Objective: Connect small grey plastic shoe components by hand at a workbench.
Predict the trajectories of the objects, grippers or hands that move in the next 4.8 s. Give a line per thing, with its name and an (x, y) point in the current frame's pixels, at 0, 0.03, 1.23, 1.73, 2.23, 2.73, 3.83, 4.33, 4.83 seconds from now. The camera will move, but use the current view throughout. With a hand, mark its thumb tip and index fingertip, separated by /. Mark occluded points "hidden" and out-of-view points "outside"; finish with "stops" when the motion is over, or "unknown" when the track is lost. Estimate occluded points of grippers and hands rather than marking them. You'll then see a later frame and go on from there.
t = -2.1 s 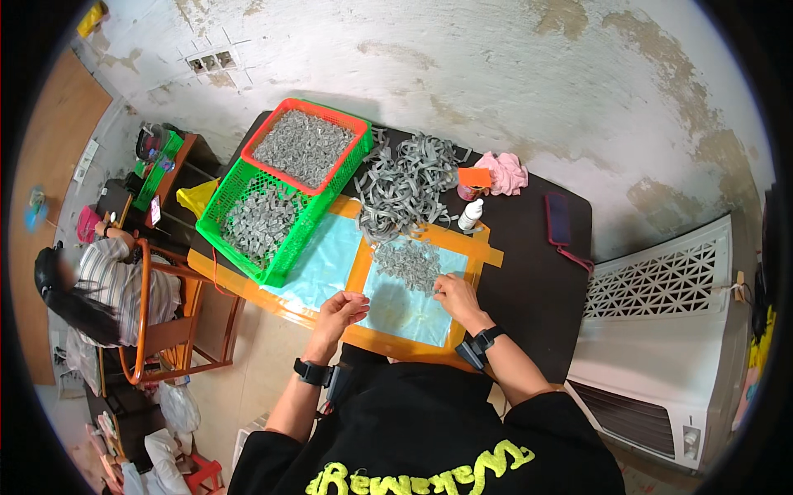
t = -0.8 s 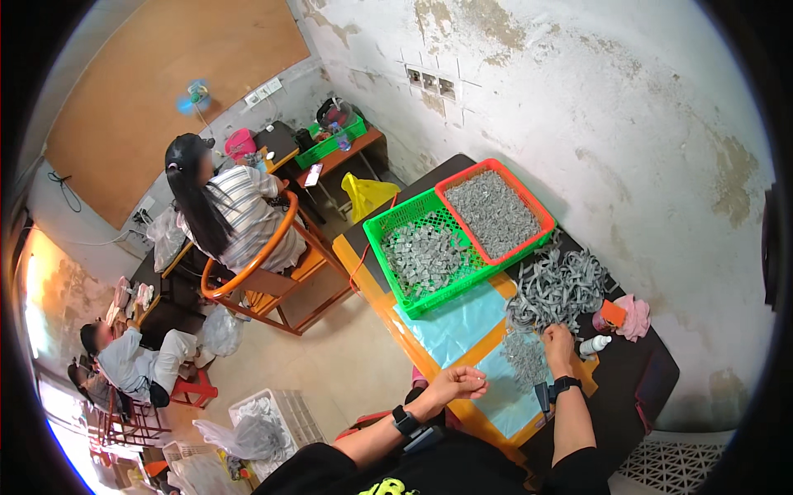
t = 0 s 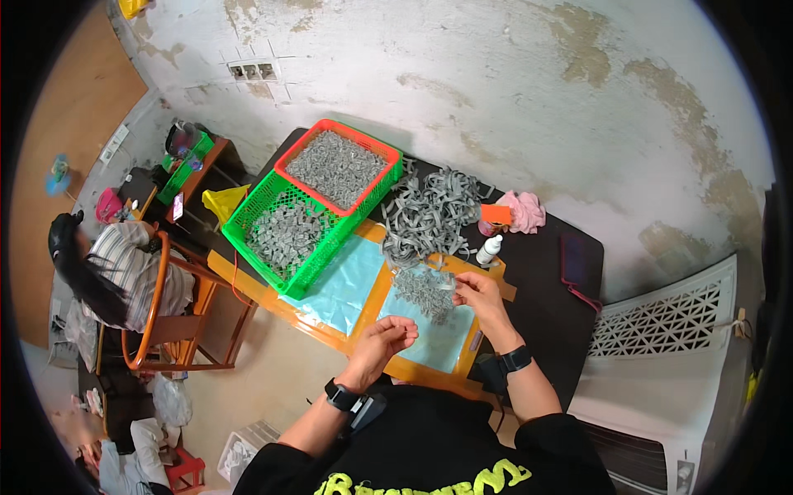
small grey plastic strap: (449, 286) (450, 287) (445, 321) (421, 337) (426, 327) (427, 330) (423, 343) (425, 347) (424, 350)
left hand: (404, 323)/(412, 322) (407, 322)/(416, 322) (391, 319)/(398, 316) (380, 338)/(386, 335) (411, 337)/(413, 334) (406, 336)/(415, 331) (405, 344)/(414, 338) (413, 351)/(417, 338) (418, 354)/(419, 340)
right hand: (456, 281)/(452, 281) (456, 284)/(453, 283) (461, 327)/(452, 316) (424, 338)/(427, 335) (429, 330)/(427, 317) (438, 333)/(434, 326) (434, 347)/(430, 342) stops

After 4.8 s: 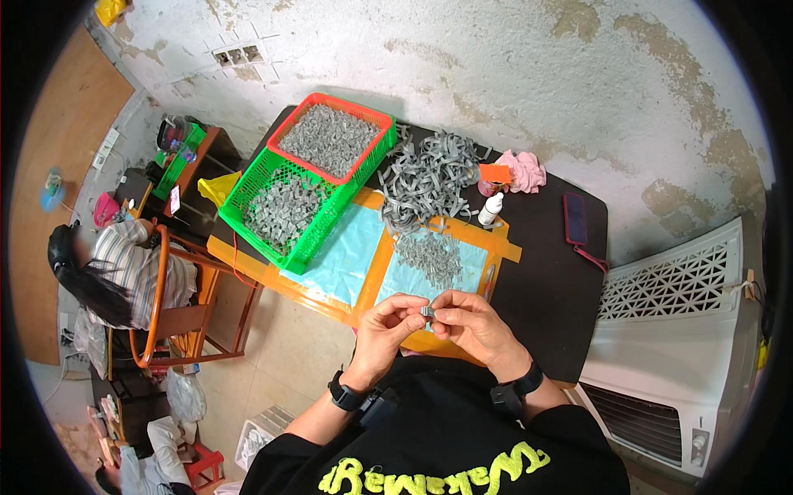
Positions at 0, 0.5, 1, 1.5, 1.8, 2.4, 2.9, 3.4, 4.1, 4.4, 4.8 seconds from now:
small grey plastic strap: (429, 312) (431, 314) (431, 317) (434, 321) (430, 328) (432, 323) (432, 324) (435, 321) (433, 325) (433, 319) (432, 316)
small grey plastic buckle: (425, 312) (428, 314) (429, 317) (433, 321) (433, 328) (429, 323) (431, 324) (434, 321) (432, 325) (432, 319) (429, 316)
left hand: (423, 317)/(423, 302) (427, 321)/(428, 305) (429, 324)/(430, 309) (432, 330)/(432, 313) (428, 337)/(433, 323) (417, 317)/(425, 308) (426, 323)/(427, 317) (427, 322)/(426, 317) (430, 326)/(428, 319) (426, 316)/(426, 312) (418, 310)/(419, 312)

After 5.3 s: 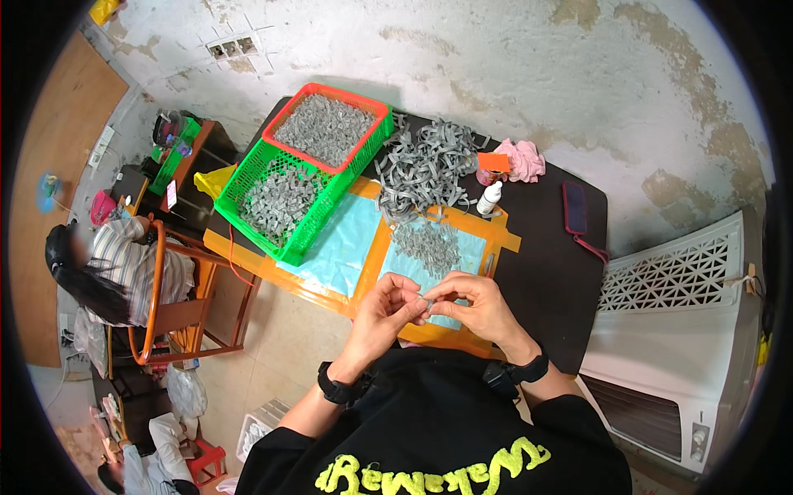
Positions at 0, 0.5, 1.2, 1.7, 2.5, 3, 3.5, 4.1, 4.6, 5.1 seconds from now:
small grey plastic strap: (426, 301) (428, 304) (434, 298) (425, 298) (420, 290) (420, 286) (424, 294) (424, 292) (426, 293) (430, 298)
right hand: (434, 311)/(432, 301) (430, 311)/(431, 302) (442, 290)/(444, 288) (432, 302)/(437, 298) (429, 293)/(434, 291) (427, 290)/(430, 278) (435, 294)/(434, 286) (437, 297)/(437, 291) (441, 296)/(441, 292) (442, 295)/(444, 296)

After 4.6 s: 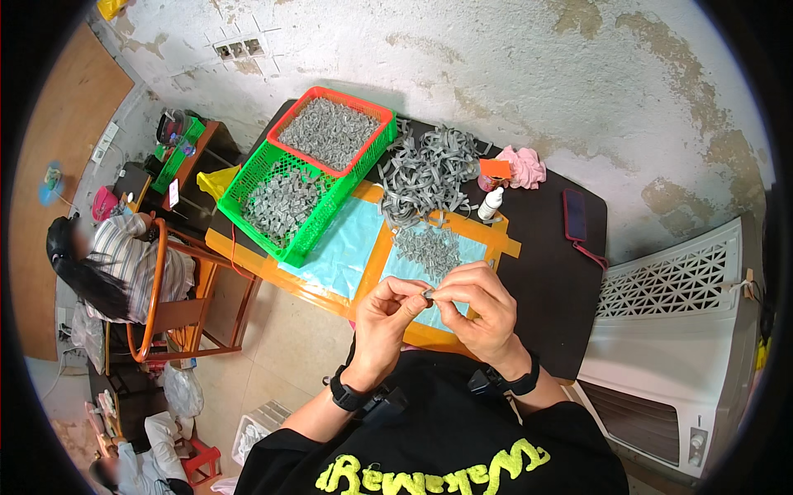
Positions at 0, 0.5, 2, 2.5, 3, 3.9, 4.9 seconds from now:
small grey plastic strap: (428, 295) (432, 299) (435, 314) (434, 315) (439, 313) (433, 312) (431, 312)
small grey plastic buckle: (428, 295) (432, 299) (435, 314) (433, 315) (438, 313) (432, 312) (429, 312)
left hand: (423, 298)/(420, 293) (429, 303)/(423, 296) (431, 313)/(425, 308) (424, 312)/(425, 308) (429, 314)/(427, 307) (424, 311)/(421, 307) (423, 304)/(436, 324)
right hand: (443, 297)/(443, 293) (444, 297)/(446, 297) (444, 314)/(452, 307) (444, 317)/(448, 309) (449, 312)/(450, 307) (444, 312)/(443, 309) (439, 309)/(438, 308)

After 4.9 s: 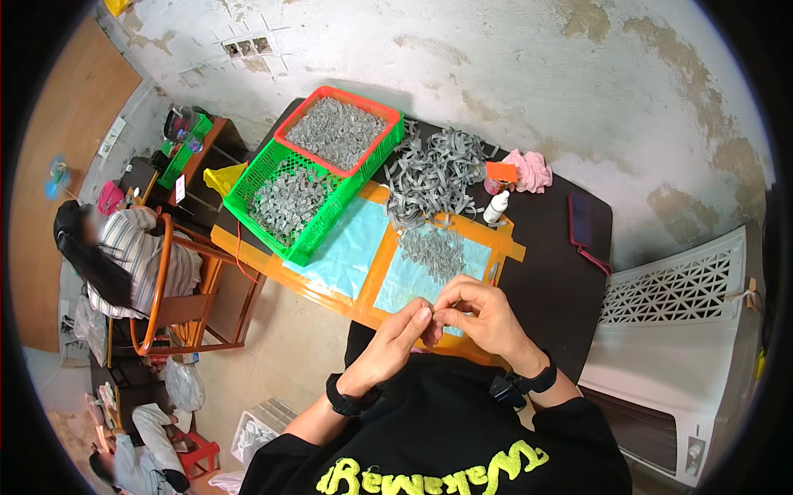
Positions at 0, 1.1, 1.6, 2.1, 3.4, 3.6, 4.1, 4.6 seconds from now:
small grey plastic strap: hidden hidden (442, 226) (463, 281) (469, 281) (470, 281) (436, 285) (447, 293)
left hand: (425, 307)/(437, 327) (392, 313)/(395, 318) (309, 212)/(319, 205) (385, 284)/(392, 282) (447, 285)/(445, 280) (444, 275)/(452, 269) (422, 273)/(433, 268) (441, 283)/(442, 277)
right hand: (441, 313)/(440, 312) (449, 304)/(444, 304) (459, 237)/(448, 224) (463, 293)/(472, 279) (487, 322)/(477, 322) (483, 283)/(471, 282) (445, 289)/(439, 284) (450, 292)/(448, 290)

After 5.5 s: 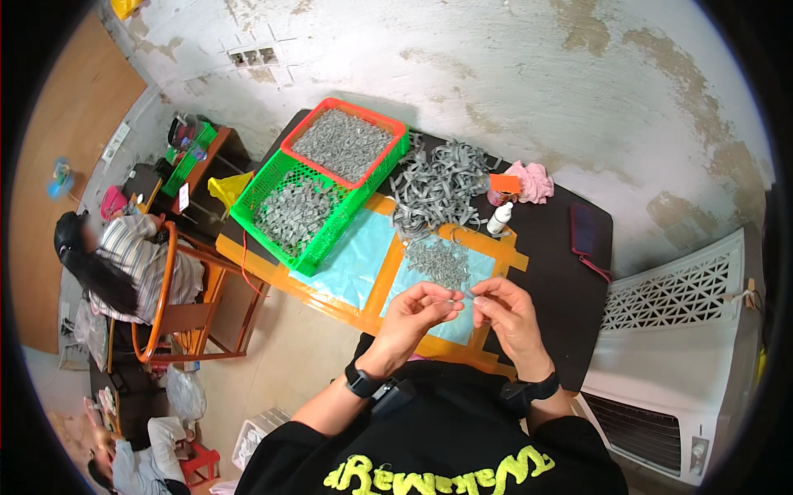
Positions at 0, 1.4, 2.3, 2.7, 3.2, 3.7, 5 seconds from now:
small grey plastic strap: (468, 295) (457, 318) stops
small grey plastic buckle: (456, 298) (451, 318) (455, 320) (450, 319) (449, 317) (451, 324) (453, 324)
left hand: (449, 305)/(450, 296) (444, 315)/(448, 309) (448, 319)/(451, 315) (444, 318)/(449, 313) (442, 314)/(444, 309) (440, 324)/(443, 316) (445, 323)/(447, 319)
right hand: (480, 301)/(473, 294) (468, 315)/(459, 317) (467, 317)/(464, 320) (462, 316)/(459, 317) (460, 315)/(457, 316) (462, 317)/(458, 321) (464, 320)/(456, 311)

